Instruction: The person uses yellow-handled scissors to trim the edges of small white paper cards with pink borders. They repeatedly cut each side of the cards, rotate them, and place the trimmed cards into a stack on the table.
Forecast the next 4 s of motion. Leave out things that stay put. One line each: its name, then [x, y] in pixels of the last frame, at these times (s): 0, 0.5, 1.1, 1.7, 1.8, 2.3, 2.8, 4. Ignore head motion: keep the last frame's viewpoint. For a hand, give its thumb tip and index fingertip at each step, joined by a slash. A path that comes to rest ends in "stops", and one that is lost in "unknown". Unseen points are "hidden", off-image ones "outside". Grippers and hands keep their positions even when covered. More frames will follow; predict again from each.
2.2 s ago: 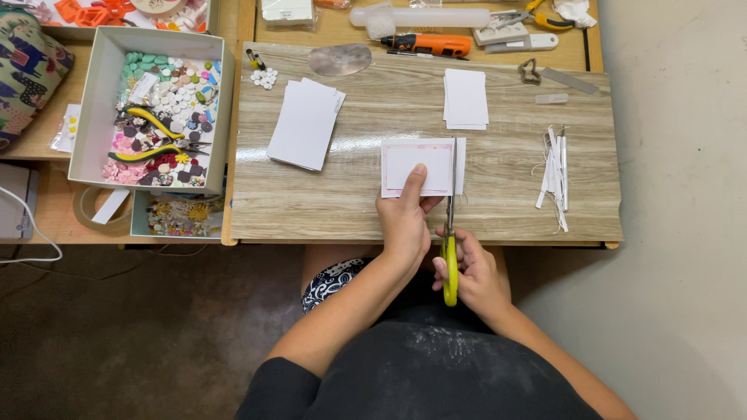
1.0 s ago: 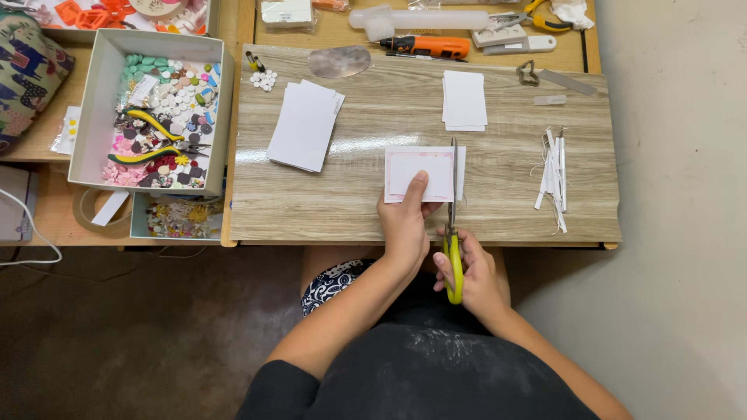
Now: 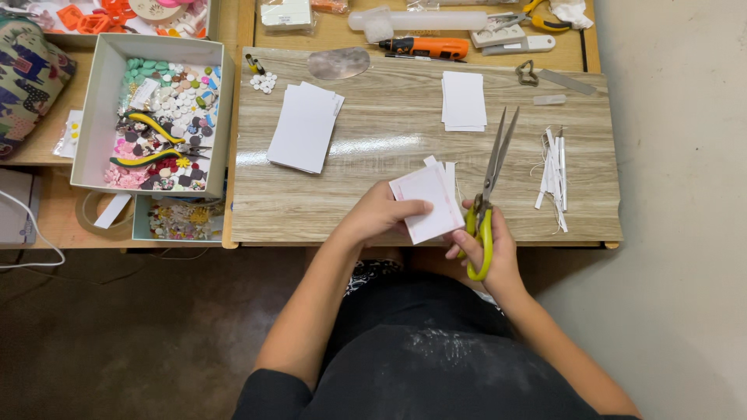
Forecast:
yellow-handled scissors: [484, 201] [490, 185] [487, 184] [487, 185] [486, 185] [486, 185] [485, 187] [453, 237]
white card with pink border: [427, 204] [433, 194] [433, 192] [432, 194] [432, 194] [432, 194] [432, 196] [423, 173]
left hand: [431, 211]/[426, 198] [434, 189]/[426, 184] [432, 191]/[428, 191] [431, 190]/[426, 191] [431, 191]/[426, 191] [430, 192]/[426, 191] [430, 193]/[426, 193] [422, 172]/[416, 161]
right hand: [457, 233]/[467, 205] [446, 215]/[466, 187] [443, 216]/[466, 187] [445, 216]/[465, 188] [446, 215]/[465, 188] [447, 215]/[465, 189] [445, 217]/[465, 188] [447, 285]/[440, 234]

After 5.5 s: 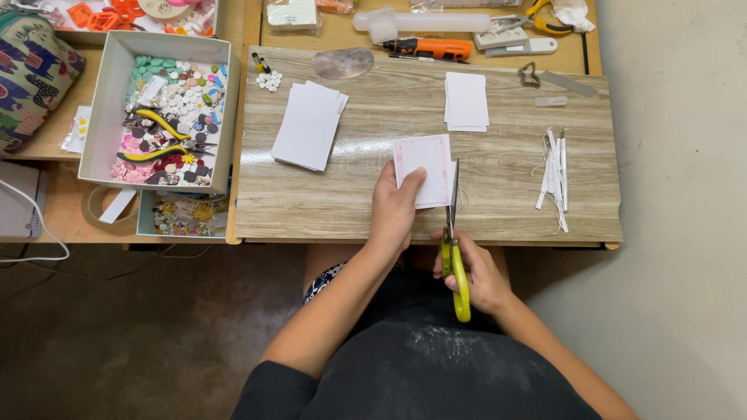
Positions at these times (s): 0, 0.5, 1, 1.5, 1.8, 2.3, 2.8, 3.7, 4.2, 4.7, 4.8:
right hand: [445, 281]/[437, 237] [443, 281]/[436, 241] [439, 281]/[437, 244] [437, 279]/[435, 248] [435, 279]/[434, 249] [435, 279]/[434, 252] [433, 279]/[432, 252] [433, 277]/[432, 252] [432, 277]/[431, 253] [436, 271]/[436, 244] [436, 270]/[436, 243]

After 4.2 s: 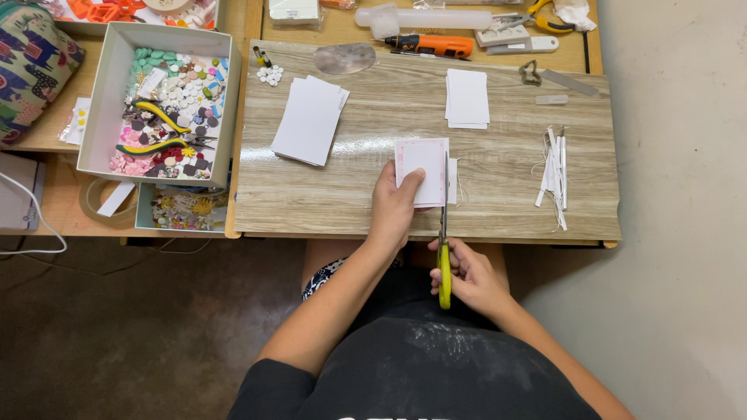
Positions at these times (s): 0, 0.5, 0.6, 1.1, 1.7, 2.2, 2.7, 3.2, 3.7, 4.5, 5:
yellow-handled scissors: [444, 230] [448, 231] [449, 230] [448, 223] [447, 223] [447, 223] [447, 221] [447, 220] [469, 168] [482, 167] [484, 167]
white card with pink border: [423, 173] [422, 175] [423, 175] [424, 179] [423, 180] [422, 180] [422, 184] [419, 183] [411, 209] [421, 194] [422, 190]
left hand: [422, 171]/[418, 161] [421, 171]/[417, 161] [420, 171]/[417, 164] [421, 176]/[417, 171] [421, 176]/[418, 172] [419, 177]/[417, 173] [420, 182]/[418, 178] [418, 180]/[416, 175] [412, 212]/[408, 207] [417, 196]/[408, 188] [416, 188]/[407, 185]
right hand: [431, 273]/[430, 250] [435, 268]/[435, 241] [436, 266]/[436, 240] [435, 261]/[434, 237] [432, 262]/[432, 241] [434, 259]/[433, 239] [435, 258]/[434, 238] [435, 254]/[434, 237] [443, 212]/[451, 184] [444, 198]/[458, 180] [443, 194]/[458, 179]

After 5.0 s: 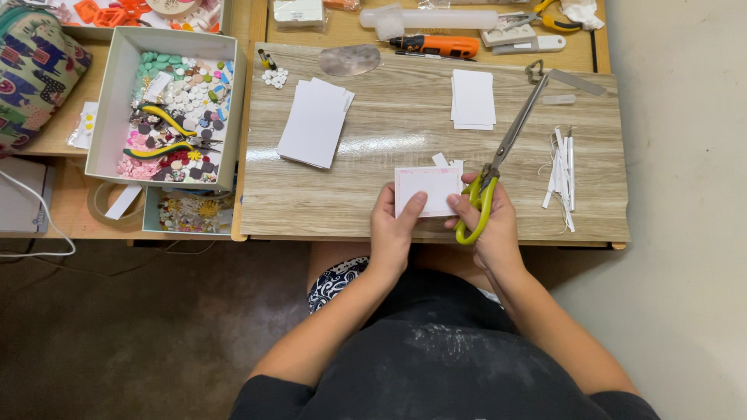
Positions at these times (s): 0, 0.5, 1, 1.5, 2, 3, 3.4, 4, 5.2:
yellow-handled scissors: [491, 168] [484, 174] [458, 230] stops
white card with pink border: [428, 191] [420, 190] [415, 170] [420, 175] stops
left hand: [423, 190]/[413, 187] [425, 186]/[414, 181] [416, 166]/[407, 164] [421, 171]/[412, 167] stops
right hand: [450, 196]/[465, 180] [448, 202]/[461, 184] [451, 278]/[439, 229] [444, 278]/[443, 229] [443, 277]/[443, 230] [442, 271]/[441, 237] [441, 268]/[440, 238] stops

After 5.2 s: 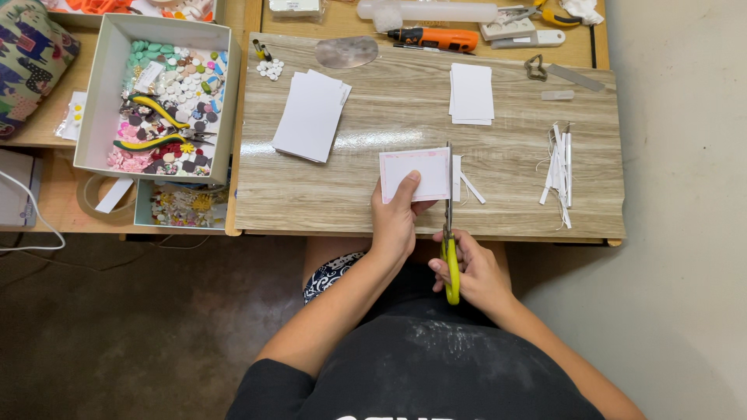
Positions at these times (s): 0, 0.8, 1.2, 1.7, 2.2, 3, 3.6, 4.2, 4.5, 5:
yellow-handled scissors: [449, 225] [454, 227] [456, 219] [457, 218] [457, 218] [457, 218] [474, 177] [487, 173] stops
white card with pink border: [416, 175] [419, 179] [421, 185] [423, 186] [423, 186] [419, 182] [421, 204] [430, 187] stops
left hand: [417, 170]/[408, 167] [422, 175]/[411, 170] [425, 182]/[415, 176] [425, 183]/[416, 178] [425, 182]/[416, 177] [421, 177]/[413, 174] [428, 206]/[424, 193] [432, 177]/[426, 177] stops
right hand: [431, 263]/[435, 238] [440, 257]/[439, 240] [439, 250]/[442, 234] [440, 246]/[443, 235] [440, 245]/[443, 236] [442, 248]/[443, 232] [439, 216]/[451, 184] [444, 202]/[460, 176] stops

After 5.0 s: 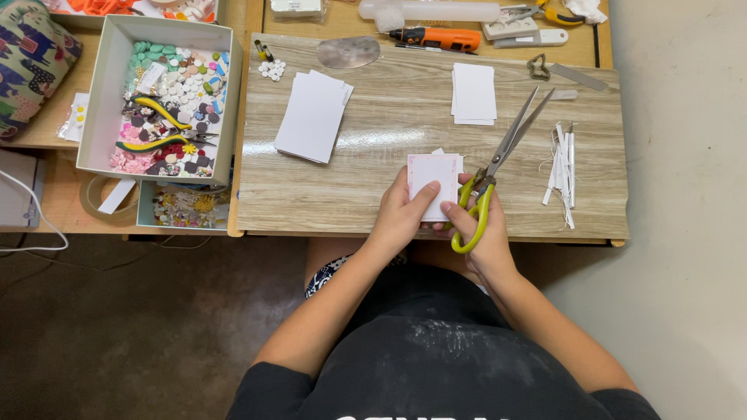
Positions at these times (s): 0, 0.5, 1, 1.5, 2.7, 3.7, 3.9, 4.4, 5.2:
yellow-handled scissors: [489, 174] [489, 174] [489, 175] [490, 176] [461, 238] stops
white card with pink border: [433, 188] [433, 188] [434, 189] [433, 188] [423, 174] stops
left hand: [435, 182]/[430, 182] [439, 182]/[434, 183] [434, 185]/[431, 183] [434, 186]/[431, 184] [419, 169]/[416, 165] [425, 175]/[421, 164] [423, 175]/[421, 163] [420, 174]/[420, 170] [421, 174]/[424, 175]
right hand: [445, 202]/[462, 177] [444, 204]/[461, 178] [443, 204]/[461, 177] [445, 203]/[462, 178] [443, 279]/[442, 239] stops

